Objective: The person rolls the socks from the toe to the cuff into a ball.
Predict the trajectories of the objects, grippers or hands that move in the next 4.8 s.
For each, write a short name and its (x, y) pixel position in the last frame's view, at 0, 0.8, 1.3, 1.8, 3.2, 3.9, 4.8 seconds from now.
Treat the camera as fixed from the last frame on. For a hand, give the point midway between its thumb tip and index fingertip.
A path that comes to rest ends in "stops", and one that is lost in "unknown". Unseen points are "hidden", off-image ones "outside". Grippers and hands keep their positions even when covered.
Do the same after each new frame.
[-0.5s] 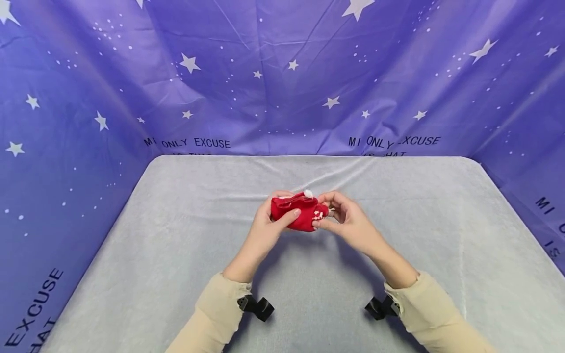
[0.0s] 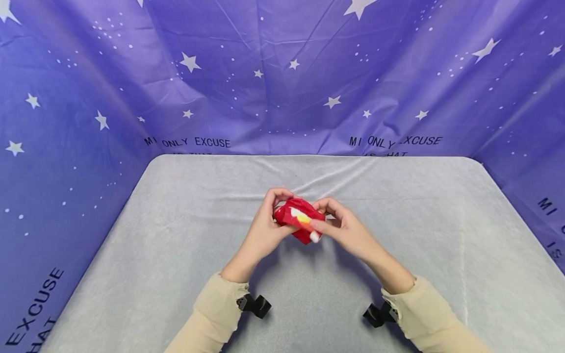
right hand: (316, 214) (316, 220) (302, 237) (315, 220) (316, 214) stops

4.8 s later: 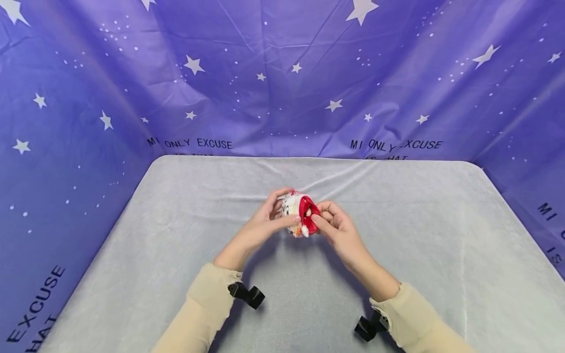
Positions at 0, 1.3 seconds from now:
red patterned socks: (301, 214) (308, 227)
left hand: (300, 206) (312, 220)
right hand: (317, 216) (326, 209)

